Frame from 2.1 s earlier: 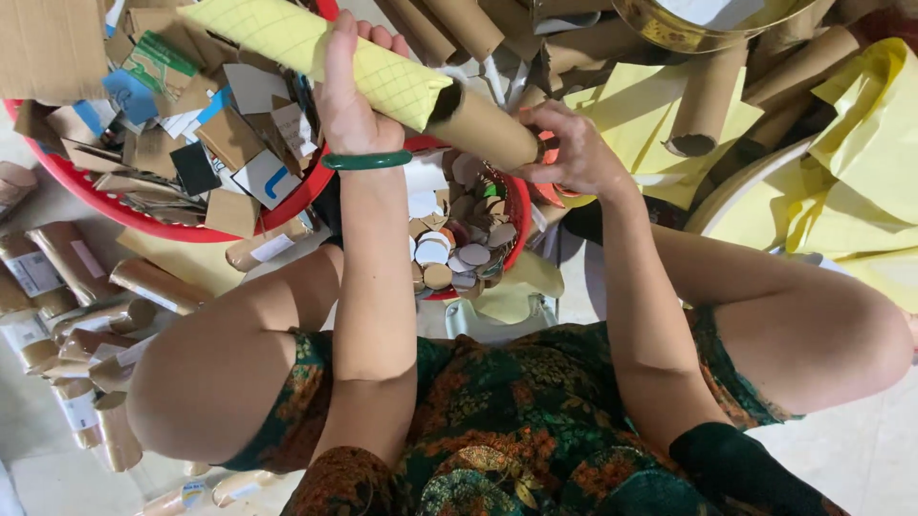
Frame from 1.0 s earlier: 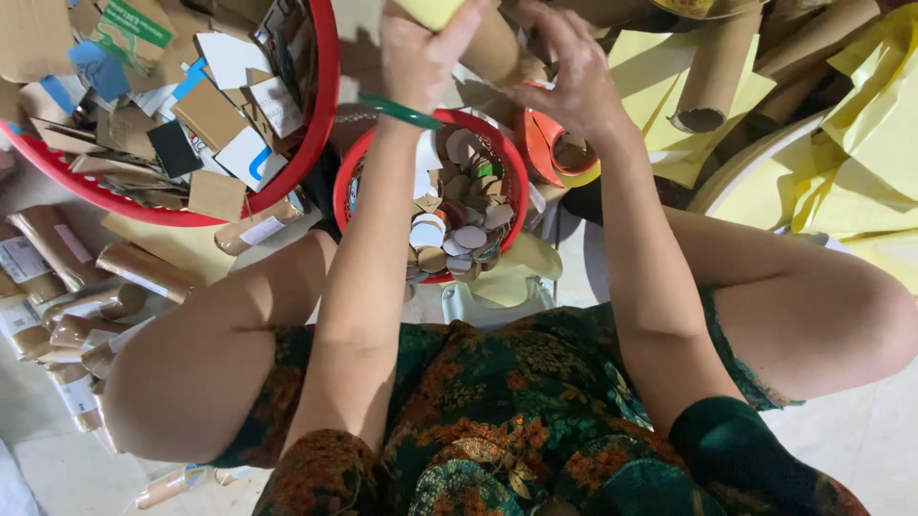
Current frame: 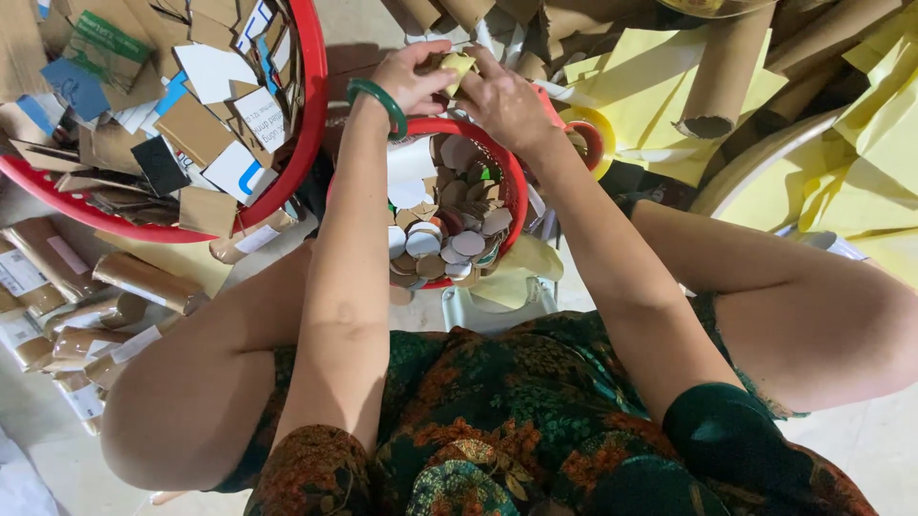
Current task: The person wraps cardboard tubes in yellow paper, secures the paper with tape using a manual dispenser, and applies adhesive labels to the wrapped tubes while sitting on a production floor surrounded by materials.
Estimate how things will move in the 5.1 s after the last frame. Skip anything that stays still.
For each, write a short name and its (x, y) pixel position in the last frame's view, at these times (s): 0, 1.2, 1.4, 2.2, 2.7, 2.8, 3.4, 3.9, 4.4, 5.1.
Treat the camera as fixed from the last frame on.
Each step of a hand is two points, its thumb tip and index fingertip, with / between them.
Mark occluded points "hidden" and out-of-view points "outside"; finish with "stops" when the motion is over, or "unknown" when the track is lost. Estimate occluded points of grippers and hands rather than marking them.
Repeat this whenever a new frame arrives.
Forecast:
brown cardboard tube: (453, 89) (448, 57) (449, 55) (452, 51) (456, 49) (457, 52) (461, 60) (465, 68) (467, 56) (469, 57)
yellow paper roll: (456, 69) (472, 44) (467, 43) (454, 40) (457, 41) (457, 44) hidden hidden hidden hidden
round cardboard cap with red side: hidden hidden hidden hidden (448, 164) (447, 143) (475, 48) stops
orange tape dispenser: (577, 139) (577, 139) (577, 139) (577, 139) (577, 139) (577, 139) (577, 139) (577, 139) (538, 105) (561, 97)
left hand: (452, 74)/(449, 42) (430, 43)/(426, 33) (435, 27)/(434, 45) (436, 19)/(436, 22) (435, 18)/(429, 36) (440, 17)/(430, 32) (450, 48)/(452, 41) (450, 43)/(450, 35) (452, 45)/(451, 25) (469, 79)/(462, 19)
right hand: (460, 100)/(462, 78) (460, 52)/(472, 37) (451, 169)/(456, 158) (453, 196)/(454, 187) (461, 159)/(460, 144) (462, 139)/(464, 122) (498, 45)/(503, 53) (483, 69)/(485, 62) (514, 141)/(536, 90) (536, 143)/(565, 79)

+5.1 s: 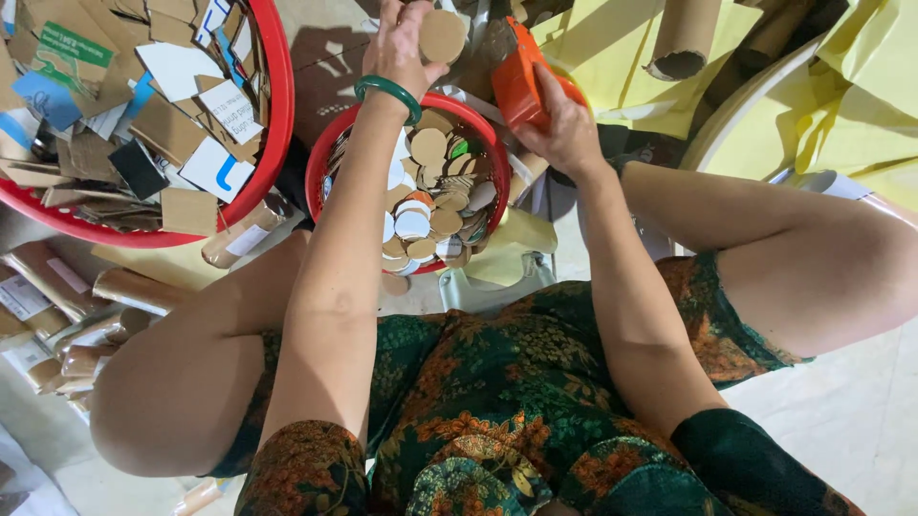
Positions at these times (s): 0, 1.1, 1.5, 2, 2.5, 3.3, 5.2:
brown cardboard tube: (442, 46) (441, 46) (434, 58) (445, 51) (436, 37) (440, 34) (429, 23)
orange tape dispenser: (528, 80) (559, 95) (506, 91) (505, 76) (532, 63) (576, 43) (561, 98)
left hand: (444, 69)/(429, 7) outside/(389, 3) (402, 28)/(399, 26) (459, 60)/(417, 6) (417, 57)/(423, 3) outside outside
right hand: (519, 128)/(542, 59) (566, 121)/(575, 64) (506, 119)/(520, 62) (510, 109)/(522, 52) (538, 82)/(559, 34) (588, 67)/(600, 6) (423, 52)/outside

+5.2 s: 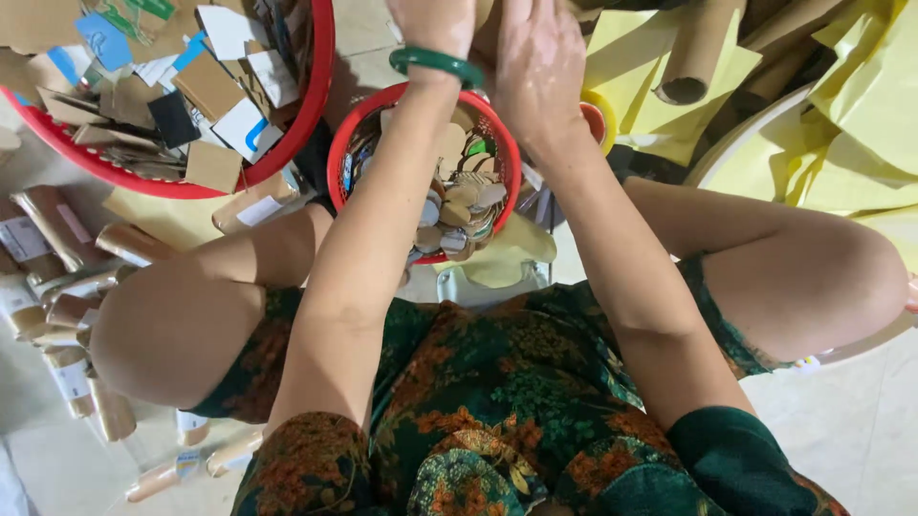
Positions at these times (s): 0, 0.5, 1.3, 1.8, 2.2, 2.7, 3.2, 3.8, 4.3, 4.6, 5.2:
brown cardboard tube: (485, 29) (466, 84) (410, 82) (393, 94) (462, 140) stops
white barcode label: (419, 133) (419, 133) (439, 121) (447, 117) (499, 62) (472, 50) (488, 65) (488, 55) (518, 95) (516, 80) (404, 29)
left hand: outside outside outside/(402, 3) (400, 42)/(385, 32) (441, 73)/(404, 34) (486, 65)/(466, 18) (499, 82)/(483, 28) (499, 77)/(457, 15) (515, 88)/(515, 77) (498, 81)/(501, 75) (340, 31)/(338, 23)
right hand: (468, 58)/outside (498, 84)/(441, 100) (431, 91)/(404, 87) (449, 115)/(444, 111) (506, 81)/(508, 61) (517, 79)/(517, 78) (530, 89)/(529, 88) (530, 90)/(527, 91) (523, 86)/(523, 87) (520, 92)/(523, 90) (597, 83)/(603, 79)

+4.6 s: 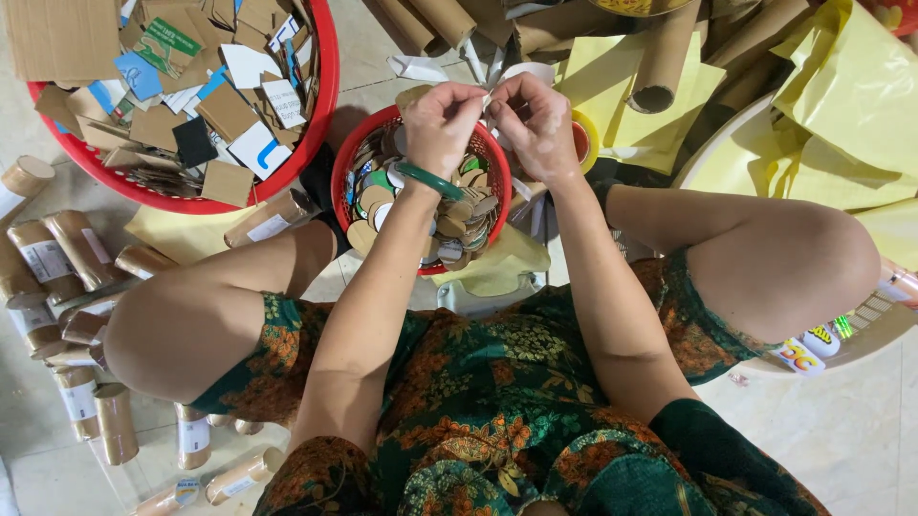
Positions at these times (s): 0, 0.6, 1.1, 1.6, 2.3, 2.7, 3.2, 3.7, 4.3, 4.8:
brown cardboard tube: (416, 106) (416, 106) (416, 106) (436, 138) (468, 128) (473, 125) (507, 139) (484, 129) (453, 154) (436, 140)
white barcode label: (491, 95) (389, 55) (470, 59) (519, 105) (506, 120) (502, 121) (511, 140) (501, 128) (518, 141) (528, 102)
left hand: (478, 98)/(481, 93) (332, 60)/(331, 52) (457, 98)/(466, 87) (438, 130)/(426, 113) (458, 108)/(478, 89) (463, 113)/(480, 90) (479, 117)/(520, 125) (521, 139)/(516, 114) (530, 172)/(502, 118) (462, 88)/(469, 85)
right hand: (497, 106)/(500, 105) (572, 98)/(577, 94) (497, 102)/(500, 69) (538, 99)/(545, 71) (526, 110)/(531, 83) (518, 107)/(525, 80) (517, 125)/(516, 64) (516, 108)/(530, 39) (536, 82)/(529, 87) (619, 46)/(588, 69)

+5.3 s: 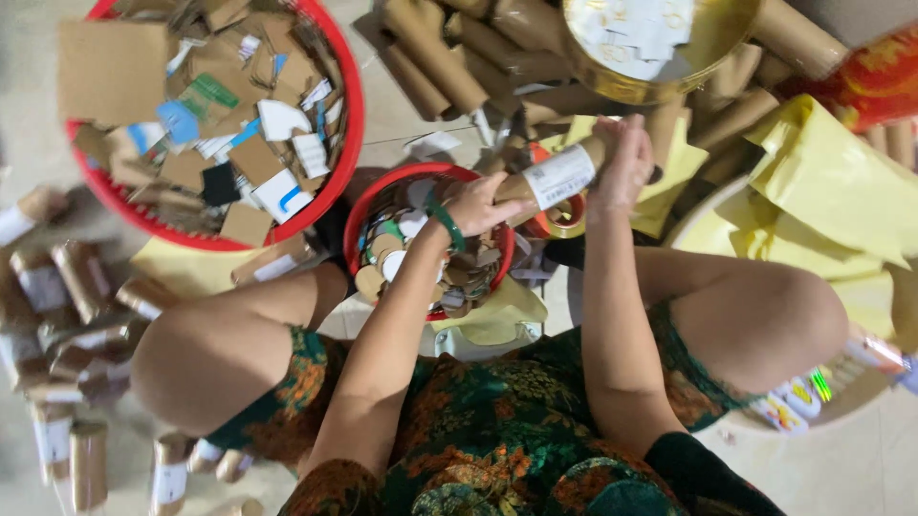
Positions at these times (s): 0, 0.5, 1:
brown cardboard tube: (556, 178) (593, 161) hidden
white barcode label: (559, 175) (586, 156) hidden
left hand: (529, 213)/(509, 194) (543, 193)/(555, 200) (367, 110)/(259, 63)
right hand: (634, 117)/(614, 125) (661, 122)/(618, 105) (621, 121)/(613, 112)

